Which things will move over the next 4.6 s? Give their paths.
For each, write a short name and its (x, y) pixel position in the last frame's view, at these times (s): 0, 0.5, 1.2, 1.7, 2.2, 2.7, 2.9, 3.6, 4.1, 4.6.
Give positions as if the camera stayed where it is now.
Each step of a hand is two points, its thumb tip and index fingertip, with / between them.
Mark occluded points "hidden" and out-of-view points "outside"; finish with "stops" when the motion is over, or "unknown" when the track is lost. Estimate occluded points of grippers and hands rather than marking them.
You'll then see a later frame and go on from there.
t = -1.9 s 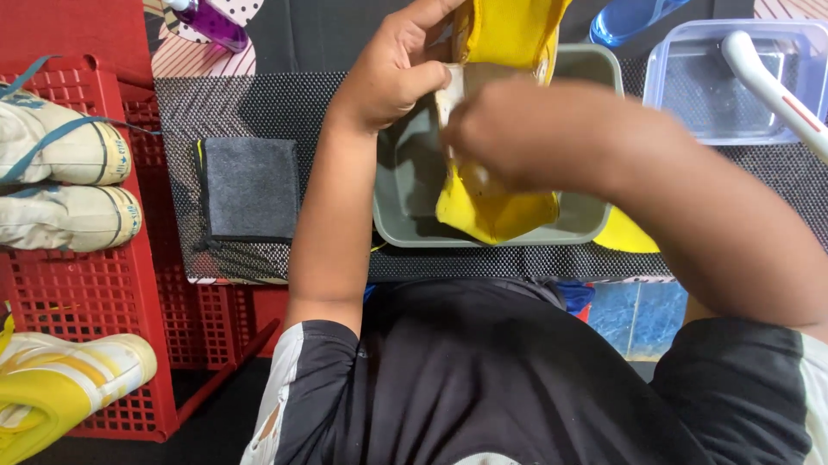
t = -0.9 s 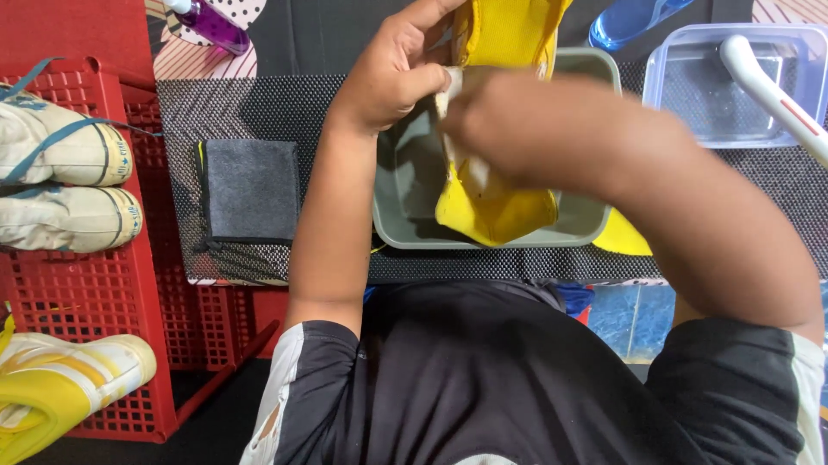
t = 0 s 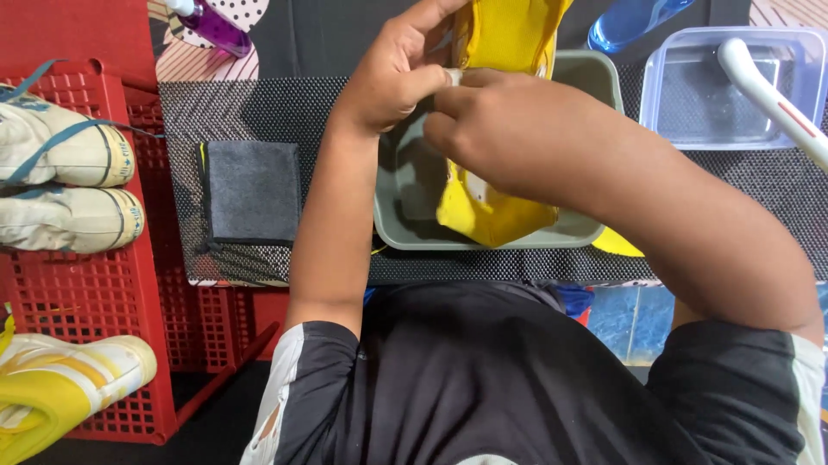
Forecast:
yellow and white high-top sneaker: (505, 65) (500, 85) (510, 39) (503, 78) (508, 60) (498, 200) (498, 210) (500, 113) (508, 111) (506, 110)
small yellow-handled brush: hidden hidden hidden hidden hidden hidden hidden (756, 139) (710, 125) (785, 127)
right hand: (488, 134)/(468, 140) (482, 163)/(448, 166) (508, 113)/(480, 125) (500, 161)/(493, 170) (499, 148)/(469, 154) (481, 125)/(480, 123) (487, 134)/(481, 141) (753, 154)/(760, 164) (714, 144)/(680, 145) (774, 153)/(794, 149)

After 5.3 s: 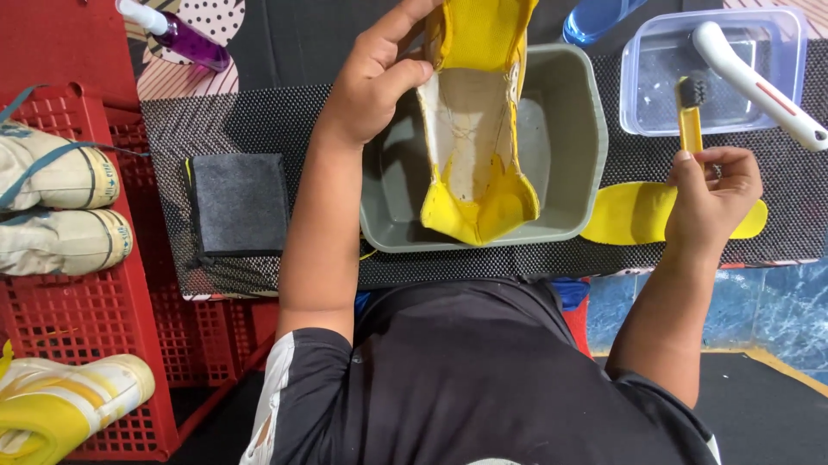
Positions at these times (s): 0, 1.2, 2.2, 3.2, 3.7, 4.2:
yellow and white high-top sneaker: (475, 110) (475, 112) (488, 116) stops
small yellow-handled brush: (691, 130) (505, 144) (516, 96) hidden hidden hidden
left hand: (431, 66)/outside (484, 36)/(497, 23) (540, 67)/(525, 59) (536, 71)/(529, 62) (536, 72)/(534, 55) (530, 66)/(528, 61)
right hand: (686, 153)/(701, 160) (521, 164)/(537, 141) (572, 103)/(558, 113) (533, 162)/(527, 164) (534, 166)/(526, 158) (550, 152)/(559, 164)

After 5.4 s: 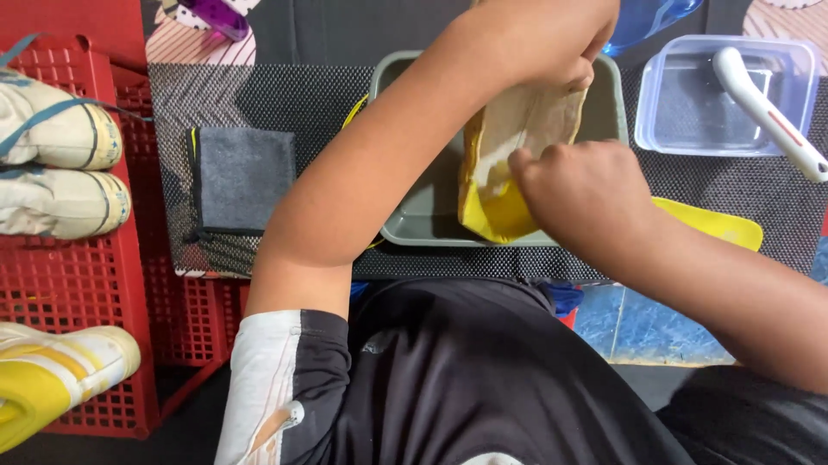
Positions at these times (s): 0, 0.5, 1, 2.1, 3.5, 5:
left hand: (572, 78)/(570, 72) (564, 80)/(568, 74) (567, 79)/(572, 72) (568, 82)/(573, 63) (570, 83)/(577, 31) (581, 82)/(551, 20)
right hand: (552, 163)/(552, 168) (556, 163)/(559, 167) (588, 132)/(570, 108) (571, 129)/(569, 128) (550, 172)/(544, 162) (552, 155)/(550, 142)

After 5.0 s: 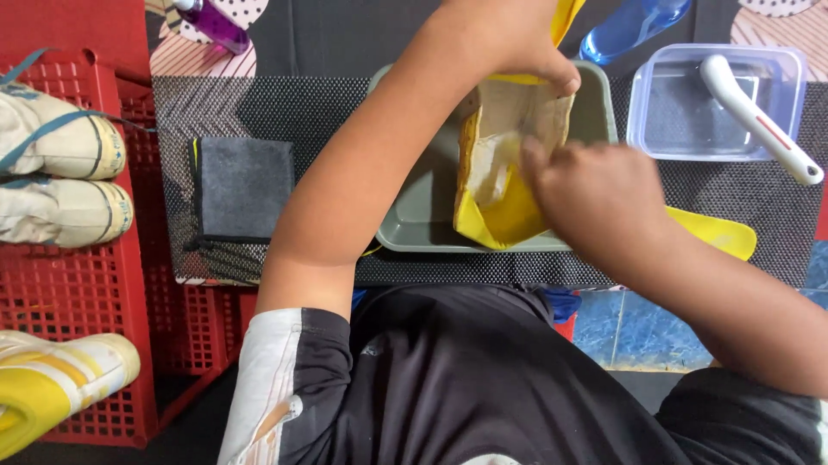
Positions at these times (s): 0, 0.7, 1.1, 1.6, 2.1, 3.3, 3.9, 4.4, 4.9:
small yellow-handled brush: hidden (530, 115) (527, 123) (524, 134) (545, 130) (522, 141) hidden hidden (530, 126)
left hand: (569, 92)/(540, 33) (566, 93)/(538, 29) (568, 90)/(540, 24) (565, 91)/(569, 12) (568, 91)/(562, 15) (570, 90)/(545, 33) (573, 88)/(549, 31) (571, 90)/(548, 26) (572, 89)/(546, 33)
right hand: (543, 162)/(541, 149) (542, 154)/(531, 125) (538, 164)/(545, 152) (535, 159)/(544, 149) (550, 152)/(554, 137) (545, 165)/(550, 167) (543, 185)/(549, 189) (550, 138)/(551, 131) (550, 152)/(550, 145)

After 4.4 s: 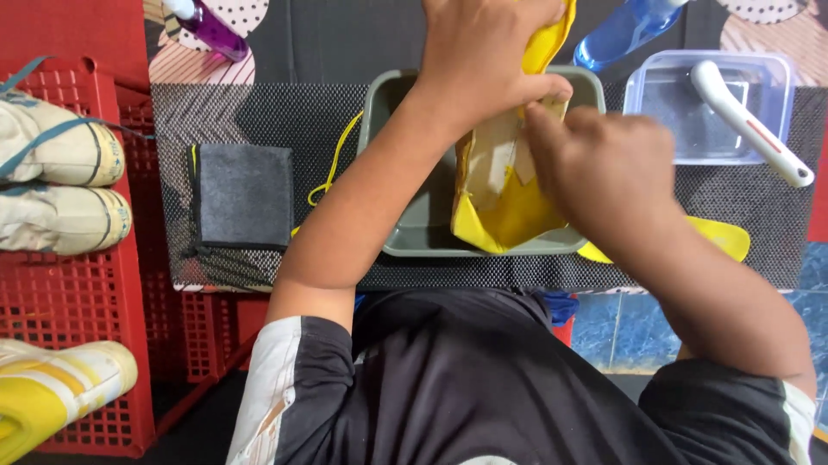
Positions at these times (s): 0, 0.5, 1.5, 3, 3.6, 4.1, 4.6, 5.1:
small yellow-handled brush: hidden (525, 130) (555, 127) (527, 169) (529, 120) (533, 126) (551, 130) (564, 135)
left hand: (564, 95)/(540, 33) (565, 94)/(539, 40) (567, 93)/(540, 40) (568, 94)/(539, 37) (563, 95)/(536, 42) (566, 93)/(535, 41) (571, 90)/(538, 43) (575, 84)/(540, 53)
right hand: (544, 142)/(546, 135) (544, 156)/(545, 149) (570, 154)/(565, 148) (538, 176)/(553, 182) (542, 131)/(551, 140) (540, 144)/(536, 137) (558, 151)/(554, 144) (574, 156)/(570, 155)

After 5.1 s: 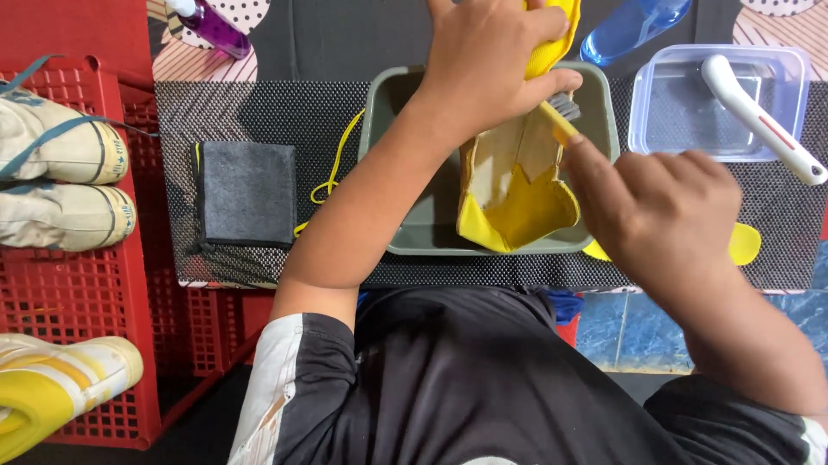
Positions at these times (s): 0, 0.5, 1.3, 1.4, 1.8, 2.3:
small yellow-handled brush: (567, 132) (561, 133) (552, 132) (530, 185) (552, 186) (562, 130)
right hand: (577, 153)/(572, 152) (572, 157)/(577, 166) (579, 141)/(574, 157) (553, 180)/(559, 187) (578, 185)/(573, 183) (585, 139)/(582, 155)

